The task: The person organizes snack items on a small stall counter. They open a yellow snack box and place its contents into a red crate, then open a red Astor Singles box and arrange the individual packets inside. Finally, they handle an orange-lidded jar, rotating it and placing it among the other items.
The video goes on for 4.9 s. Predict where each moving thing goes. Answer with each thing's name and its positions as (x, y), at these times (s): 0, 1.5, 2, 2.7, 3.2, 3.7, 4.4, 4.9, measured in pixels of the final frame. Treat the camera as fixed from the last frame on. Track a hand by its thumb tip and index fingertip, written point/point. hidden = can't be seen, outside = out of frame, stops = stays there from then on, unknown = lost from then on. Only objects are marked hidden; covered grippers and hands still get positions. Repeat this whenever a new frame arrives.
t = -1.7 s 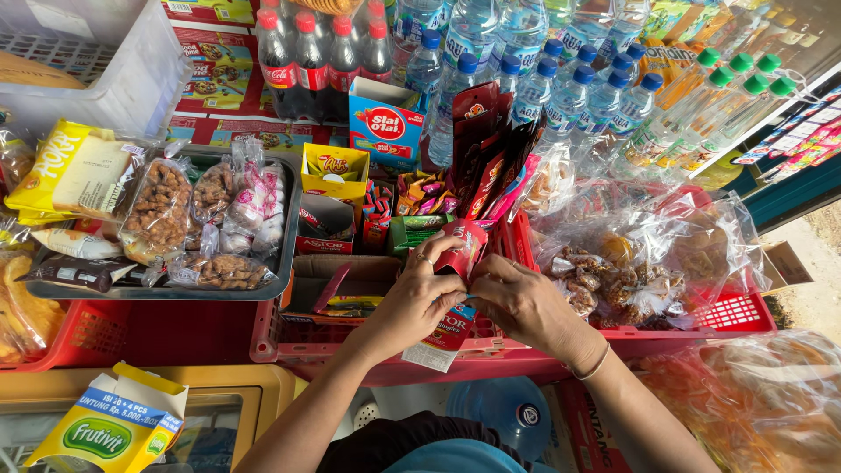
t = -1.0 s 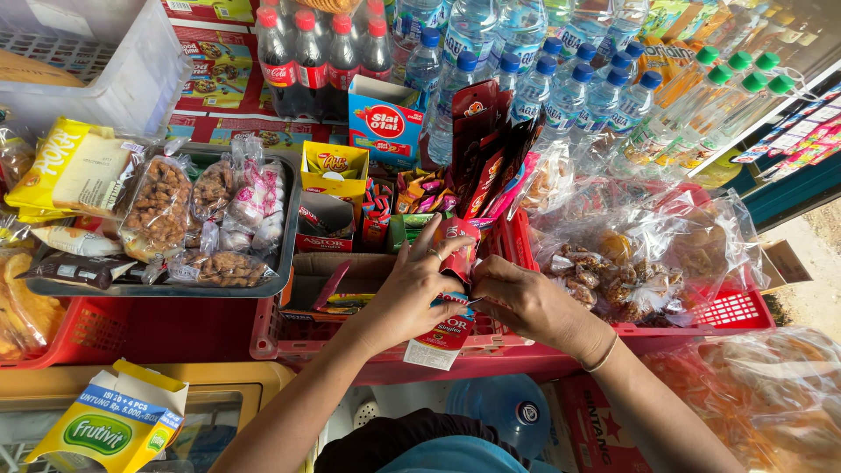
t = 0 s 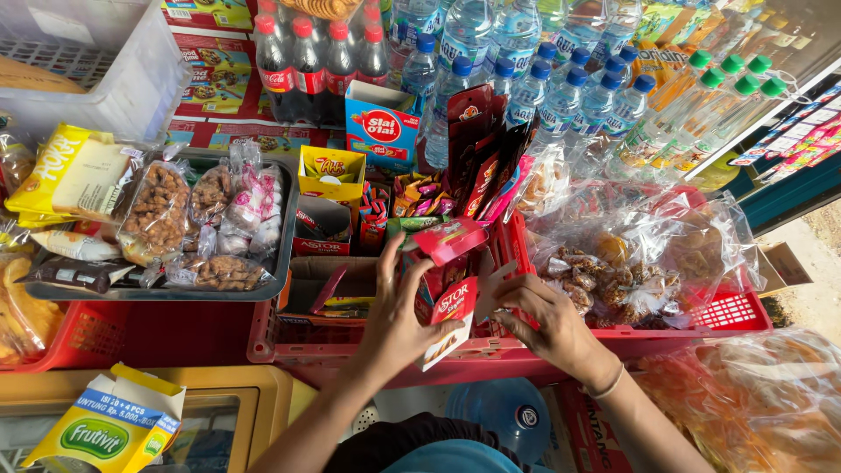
full red Astor Singles box: (447, 294) (450, 322) (453, 340) (442, 354) (443, 333) (449, 294) (437, 289) (442, 290)
torn cardboard strip with flaps: hidden (536, 314) (550, 296) (465, 277) (466, 298) (430, 298) (465, 330) (432, 354)
left hand: (460, 324)/(429, 264) (433, 275)/(449, 280) (446, 281)/(464, 292) (440, 288)/(460, 294) (444, 278)/(460, 276) (442, 265)/(447, 245) (420, 272)/(427, 250) (436, 275)/(425, 233)
right hand: (495, 320)/(499, 305) (508, 278)/(506, 283) (505, 254)/(527, 261) (501, 286)/(503, 270) (490, 305)/(485, 272) (464, 302)/(482, 291) (485, 293)/(483, 278) (476, 328)/(473, 317)

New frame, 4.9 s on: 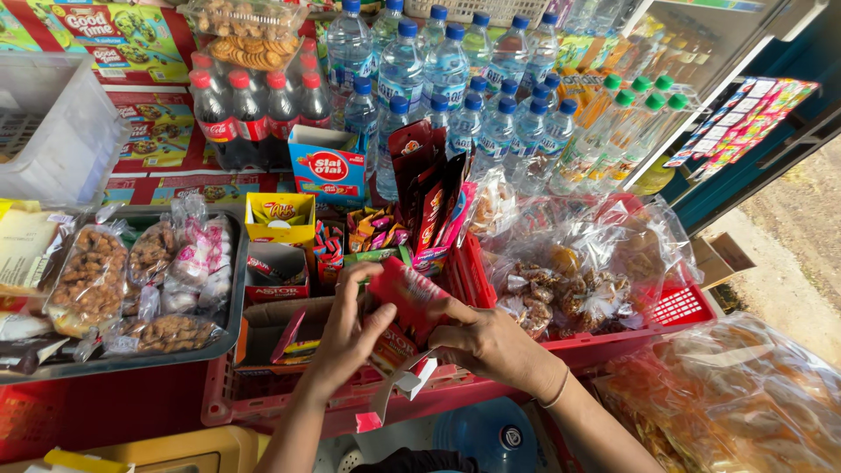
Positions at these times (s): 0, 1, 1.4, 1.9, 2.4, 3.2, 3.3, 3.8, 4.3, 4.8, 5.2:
full red Astor Singles box: (401, 322) (407, 316) (412, 317) (409, 316) (416, 317) (427, 336) (423, 337) (430, 340) (439, 341) (457, 344) (453, 330)
torn cardboard strip with flaps: (392, 388) (420, 367) (421, 357) (416, 372) (385, 363) (117, 440) outside outside stops
left hand: (393, 308)/(378, 267) (421, 346)/(416, 342) (416, 338)/(421, 322) (431, 342)/(421, 335) (391, 327)/(390, 331) (141, 433)/(120, 430) (114, 470)/outside (418, 339)/(393, 293) (421, 348)/(415, 307) (450, 406)/(419, 310) (449, 371)/(418, 314)
right hand: (437, 355)/(433, 345) (458, 344)/(431, 325) (451, 333)/(429, 312) (439, 352)/(434, 326) (442, 366)/(443, 340) (447, 352)/(464, 338) (452, 351)/(466, 337) (465, 335)/(475, 306) (473, 283)/(509, 246) (471, 293)/(465, 283) (499, 285)/(493, 274)

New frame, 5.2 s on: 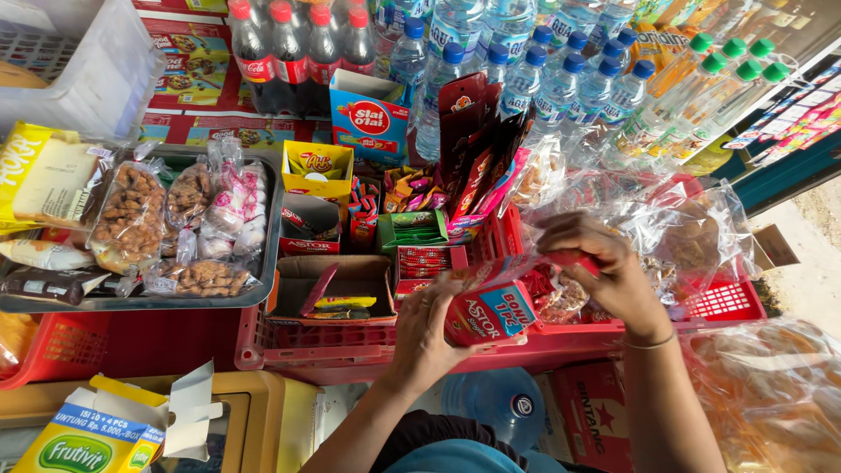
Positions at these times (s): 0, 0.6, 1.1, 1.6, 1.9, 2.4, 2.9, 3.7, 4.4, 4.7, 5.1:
full red Astor Singles box: (493, 305) (479, 298) (471, 301) (462, 300) (466, 307) (466, 313) (471, 318) (479, 309) (453, 310) (455, 316) (457, 317)
torn cardboard lid piece: hidden hidden hidden hidden hidden hidden hidden (501, 244) (467, 245) (452, 235) (463, 258)
left hand: (481, 343)/(456, 284) (443, 310)/(442, 322) (433, 314)/(431, 326) (423, 319)/(421, 328) (424, 309)/(418, 313) (436, 325)/(423, 315) (441, 328)/(427, 319) (444, 337)/(432, 271) (442, 250)/(441, 247) (441, 249)/(443, 248) (434, 248)/(446, 254)
right hand: (550, 265)/(546, 253) (625, 394)/(589, 371) (592, 385)/(613, 370) (580, 362)/(612, 321) (596, 361)/(613, 334) (588, 379)/(579, 364) (604, 386)/(587, 381) (530, 246)/(517, 247) (484, 240)/(467, 222) (448, 244)/(453, 233) (451, 245)/(445, 234)

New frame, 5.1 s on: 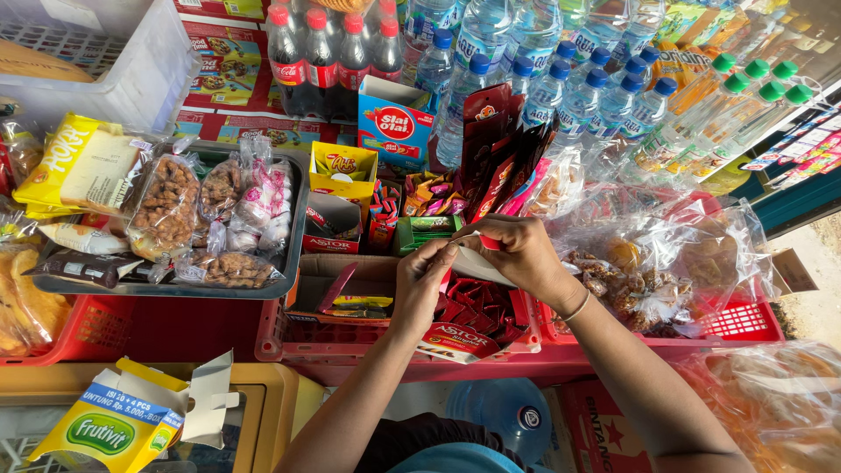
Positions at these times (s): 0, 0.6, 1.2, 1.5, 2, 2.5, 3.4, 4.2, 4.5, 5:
full red Astor Singles box: (473, 315) (474, 312) (471, 306) (478, 309) (484, 314) (472, 312) (459, 306) (470, 287) (453, 289) (456, 295)
torn cardboard lid piece: (481, 258) (492, 245) (488, 241) (492, 255) (497, 260) (485, 251) (571, 211) (259, 356) (135, 408) (135, 408)
left hand: (453, 247)/(464, 253) (462, 245)/(466, 252) (455, 239)/(458, 246) (469, 244)/(471, 247) (467, 247)/(476, 256) (457, 242)/(465, 243) (448, 248)/(455, 251) (461, 280)/(434, 240) (441, 293)/(415, 243) (423, 281)/(429, 238)
right hand: (470, 245)/(464, 233) (473, 221)/(471, 219) (515, 239)/(512, 212) (476, 239)/(473, 230) (479, 246)/(475, 236) (476, 251)/(487, 240) (558, 201)/(555, 201) (248, 379)/(214, 335) (333, 382)/(279, 347) (511, 291)/(501, 264)

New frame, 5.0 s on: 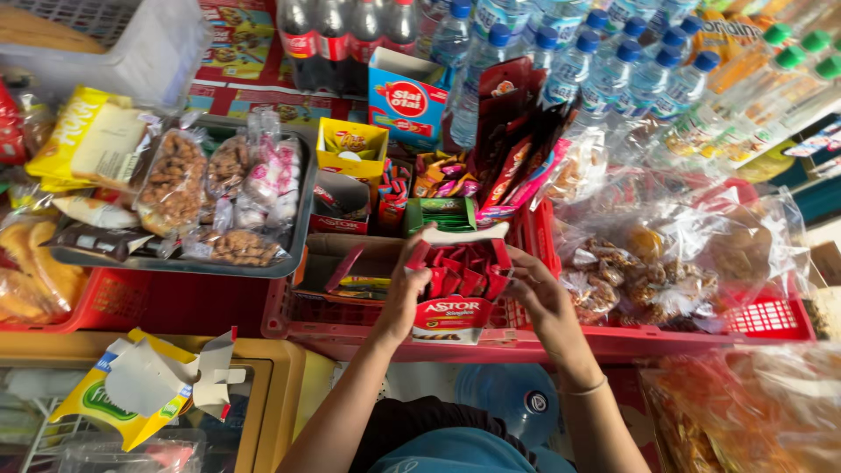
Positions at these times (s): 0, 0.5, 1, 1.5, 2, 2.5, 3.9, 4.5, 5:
full red Astor Singles box: (456, 286) (447, 284) (463, 288) (472, 290) (465, 283) (445, 288) (454, 343) (444, 343) (433, 251)
left hand: (422, 272)/(430, 226) (393, 250)/(415, 235) (415, 262)/(427, 231) (429, 273)/(441, 239) (447, 297)/(428, 251) (412, 270)/(416, 259) (465, 322)/(477, 265) (460, 330)/(487, 310) (373, 224)/(415, 209)
right hand: (513, 284)/(505, 255) (500, 276)/(493, 251) (475, 326)/(474, 266) (470, 333)/(474, 292) (468, 321)/(475, 272) (486, 316)/(485, 264) (470, 295)/(474, 266) (461, 275)/(463, 250) (436, 352)/(482, 258)

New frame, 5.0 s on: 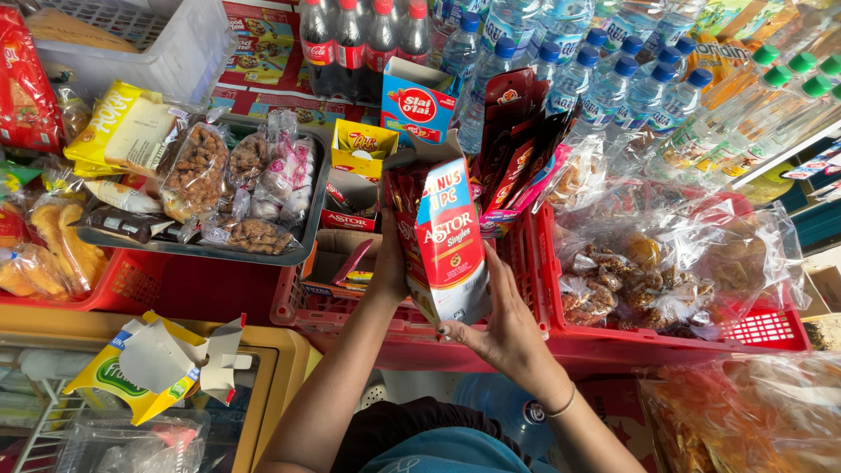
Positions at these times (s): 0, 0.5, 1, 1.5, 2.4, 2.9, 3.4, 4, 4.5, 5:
full red Astor Singles box: (440, 239) (437, 234) (489, 235) (468, 228) (457, 257) (468, 276) (431, 295) (330, 319) (331, 319) (349, 225)
nearly empty red Astor box: (351, 202) (351, 202) (351, 202) (351, 202) (351, 202) (351, 202) (351, 202) (344, 204) (358, 185) (459, 147)
left hand: (384, 213)/(424, 203) (381, 219)/(410, 213) (463, 281)/(466, 240) (442, 281)/(437, 229) (428, 309)/(418, 245) (444, 304)/(429, 244) (417, 330)/(397, 263) (329, 359)/(293, 304) (332, 355)/(297, 307) (344, 260)/(312, 210)
right hand: (440, 330)/(486, 243) (450, 312)/(488, 247) (516, 302)/(513, 255) (482, 289)/(483, 237) (457, 308)/(456, 272) (464, 328)/(461, 289) (481, 246)/(461, 232) (360, 224)/(362, 221) (383, 220)/(387, 215) (500, 183)/(505, 176)

